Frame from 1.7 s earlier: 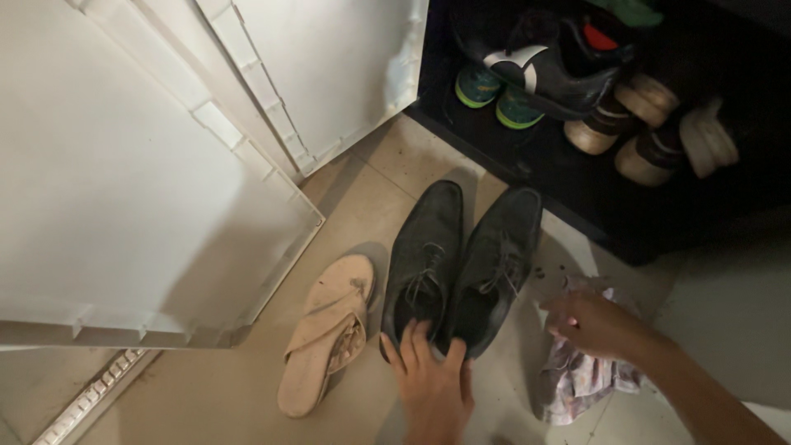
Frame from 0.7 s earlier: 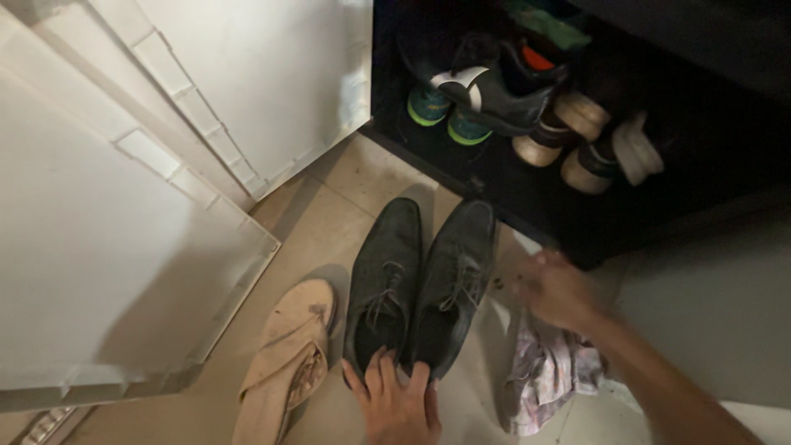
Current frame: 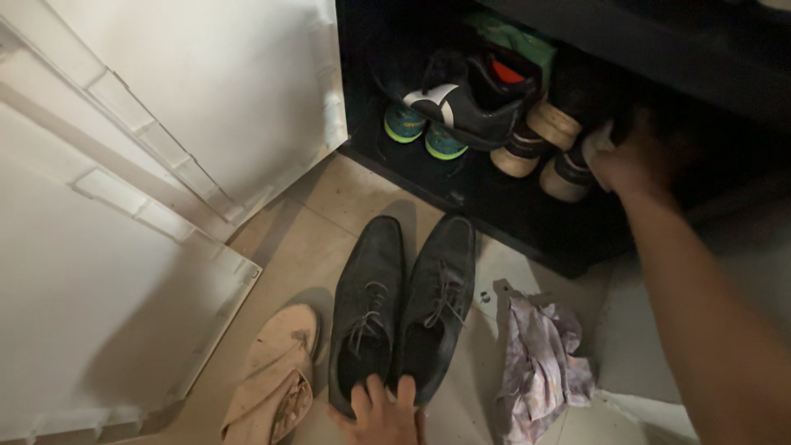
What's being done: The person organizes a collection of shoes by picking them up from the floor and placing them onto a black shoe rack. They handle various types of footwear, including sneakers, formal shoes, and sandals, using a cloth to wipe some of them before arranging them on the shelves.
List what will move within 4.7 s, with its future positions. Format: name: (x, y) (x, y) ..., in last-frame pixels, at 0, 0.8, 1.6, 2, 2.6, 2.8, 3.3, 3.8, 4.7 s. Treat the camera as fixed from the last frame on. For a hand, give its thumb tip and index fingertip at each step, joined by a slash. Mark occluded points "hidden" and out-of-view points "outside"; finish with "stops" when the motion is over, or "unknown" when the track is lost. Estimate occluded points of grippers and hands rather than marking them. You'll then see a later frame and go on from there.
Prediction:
black leather dress shoe: (368, 311) (368, 311) (370, 283) (334, 270) (328, 260) stops
black leather dress shoe: (438, 309) (438, 309) (440, 310) (403, 276) (402, 265) stops
worn black sneaker with white sole: (566, 105) (588, 99) (536, 312) (490, 375) (475, 354) stops
worn black sneaker with white sole: (612, 142) (621, 153) (624, 325) (588, 345) stops
dark running shoe with cream sole: (567, 174) (567, 174) (567, 174) (567, 174) (566, 176) (566, 176) (579, 160) hidden hidden
left hand: (426, 418)/(404, 381) (430, 417)/(409, 388) (397, 379)/(379, 347) (385, 363)/(364, 340) (390, 364)/(369, 338) (390, 363)/(369, 336) (390, 361)/(367, 336) (382, 362)/(368, 327) (383, 372)/(363, 337)
right hand: (600, 138)/(647, 104) (604, 116)/(649, 97) (587, 387)/(619, 357) outside/(536, 428) (524, 162)/(555, 118) (518, 150)/(550, 110) (517, 151)/(549, 124) (491, 205)/(519, 168) (513, 184)/(539, 140)

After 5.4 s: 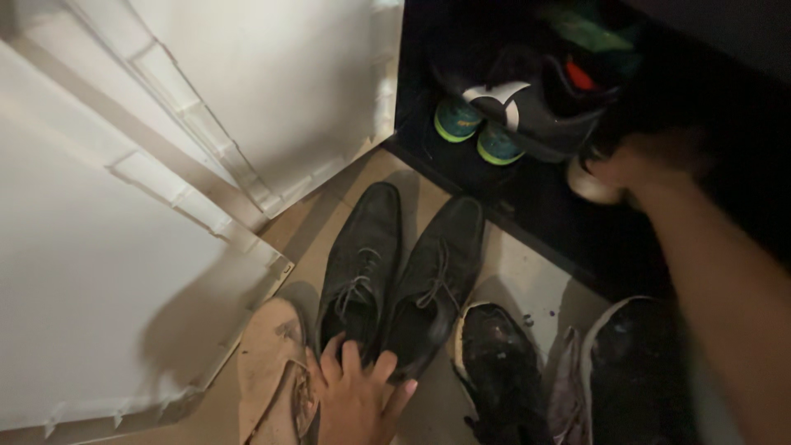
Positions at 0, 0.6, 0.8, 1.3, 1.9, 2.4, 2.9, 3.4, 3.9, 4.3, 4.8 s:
black leather dress shoe: (361, 272) (361, 272) (361, 283) (365, 259) (583, 215) (600, 212) (610, 161) (612, 186) (579, 184) stops
black leather dress shoe: (436, 284) (436, 284) (433, 290) (431, 290) (653, 277) (648, 250) (655, 202) (619, 233) stops
dark running shoe with cream sole: (597, 173) (552, 272) (530, 392) (543, 425) (536, 426) (541, 401) (537, 380) (504, 390) (598, 387) (637, 177) (644, 127)
dark running shoe with cream sole: (655, 167) (662, 291) (644, 397) (672, 440) outside (646, 420) (630, 400) (632, 403) (720, 399) outside (703, 175)
left hand: (412, 384)/(391, 353) (417, 389)/(398, 353) (423, 393)/(397, 356) (404, 350)/(371, 324) (620, 317)/(567, 276) (644, 280)/(625, 268) (635, 241)/(625, 215) (585, 243)/(600, 180) (429, 213)/(431, 203) (462, 241)/(467, 219) (532, 186)/(568, 126)
right hand: (588, 169)/(628, 147) (572, 295)/(608, 263) outside/(616, 410) outside outside outside outside outside outside (676, 296)/(726, 258) (648, 150)/(720, 127)

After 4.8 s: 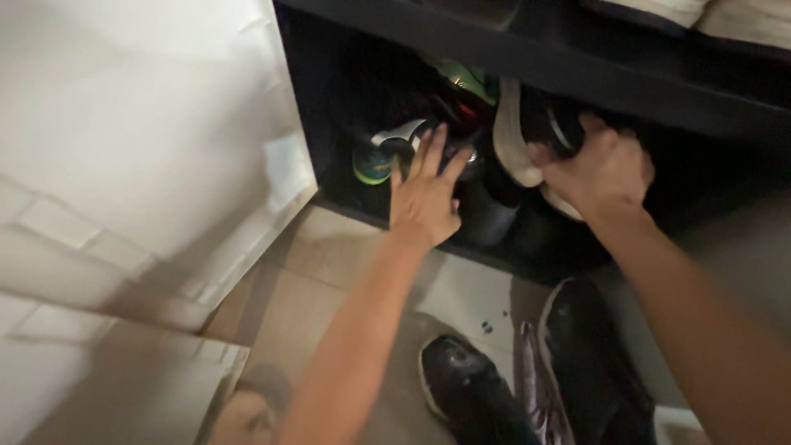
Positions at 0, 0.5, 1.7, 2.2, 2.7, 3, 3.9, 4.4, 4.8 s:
black leather dress shoe: (492, 208) (492, 208) (492, 208) (492, 208) (492, 208) (492, 208) (506, 203) stops
black leather dress shoe: (544, 235) (544, 235) (544, 235) (544, 235) (544, 235) (544, 235) (560, 225) (569, 219) (568, 216)
dark running shoe with cream sole: (529, 133) (542, 125) (531, 145) (506, 157) (509, 152) (509, 152) (520, 138) stops
dark running shoe with cream sole: (581, 173) (593, 156) (598, 157) (579, 190) (571, 184) (569, 184) (572, 172) (579, 171) (579, 171)
left hand: (450, 208)/(465, 148) (471, 164)/(483, 103) (491, 154)/(454, 86) (457, 234)/(449, 193) (461, 286)/(448, 243) (484, 287)/(483, 237) (496, 186)/(532, 130) (491, 211)/(499, 157) (497, 221)/(499, 177)
right hand: (537, 154)/(589, 121) (543, 142)/(595, 138) (527, 145)/(569, 120) (492, 191)/(498, 146) (543, 205)/(575, 159) (551, 201)/(576, 165) (569, 178)/(596, 153) (551, 254)/(532, 217) (544, 240)/(537, 213)

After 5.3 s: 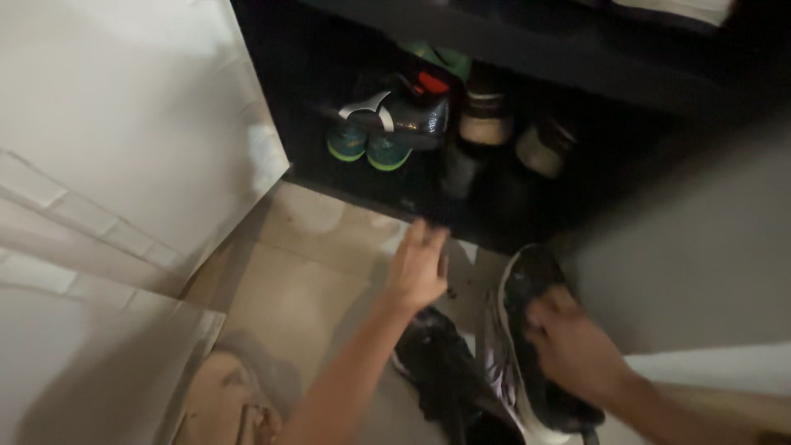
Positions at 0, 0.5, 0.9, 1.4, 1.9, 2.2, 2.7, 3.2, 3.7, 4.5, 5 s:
worn black sneaker with white sole: (451, 381) (451, 381) (451, 381) (451, 381) (451, 381) (451, 381) (451, 381) (451, 381) (463, 391) (460, 102) (494, 69)
worn black sneaker with white sole: (544, 340) (548, 345) (522, 192) (490, 96) (536, 99) (545, 109) (558, 107) stops
left hand: (443, 259)/(445, 231) (430, 376)/(430, 361) (434, 377)/(434, 360) (432, 378)/(431, 362) (429, 380)/(427, 364) (429, 379)/(427, 364) (429, 380)/(427, 366) (425, 379)/(424, 360) (430, 382)/(431, 366) (360, 338)/(350, 313) (371, 355)/(366, 328)
right hand: (533, 334)/(536, 318) (570, 435)/(578, 393) (530, 278)/(548, 246) (497, 95)/(523, 70) (547, 85)/(578, 72) (547, 90)/(581, 66) (546, 75)/(574, 62) (521, 140)/(557, 108) outside (468, 124)/(492, 92) (505, 45)/(533, 38)

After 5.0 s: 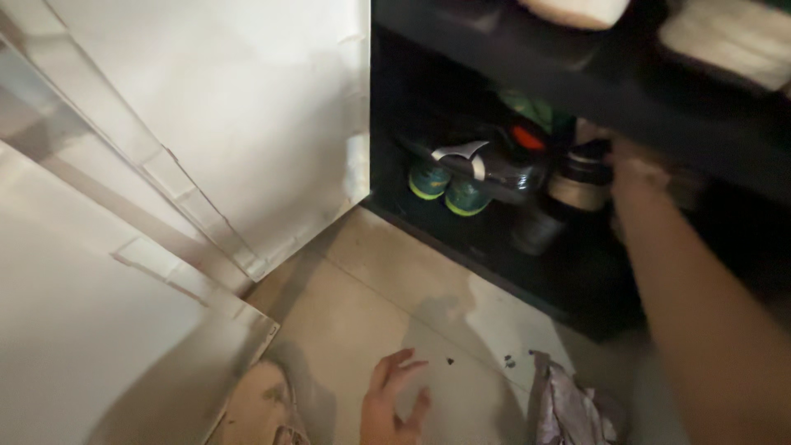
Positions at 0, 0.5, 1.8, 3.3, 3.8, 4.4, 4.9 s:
worn black sneaker with white sole: (599, 133) (607, 137) (632, 145) stops
left hand: (422, 396)/(422, 366) (414, 402)/(416, 378) outside outside unknown
right hand: (619, 113)/(649, 111) (610, 100)/(646, 95) (416, 391)/(430, 387) outside outside outside (427, 407)/(413, 405)

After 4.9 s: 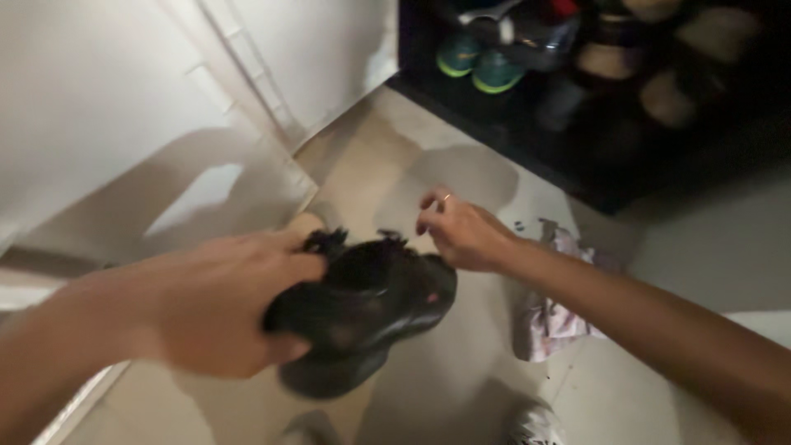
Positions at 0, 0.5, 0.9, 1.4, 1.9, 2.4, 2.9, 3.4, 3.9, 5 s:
black lace-up shoe with red tag: (336, 352) (448, 154) (441, 180) (436, 177) (429, 194) (438, 183) (456, 184) (469, 42) outside outside
black lace-up shoe with red tag: (368, 297) (474, 209) (478, 223) (479, 220) (477, 223) (486, 208) (518, 205) (583, 53) outside outside
left hand: (291, 351)/(312, 290) (413, 252)/(431, 216) (412, 273)/(430, 247) (411, 267)/(418, 232) (400, 262)/(404, 242) (417, 265)/(420, 248) (439, 212)/(425, 212) (442, 120)/(417, 107) (482, 1)/outside outside
right hand: (433, 233)/(421, 232) (520, 182)/(512, 167) (517, 195)/(507, 175) (486, 209)/(504, 187) (490, 223)/(494, 202) (447, 287)/(442, 238) (490, 244)/(519, 220) (542, 155)/(571, 125) (532, 24)/outside outside

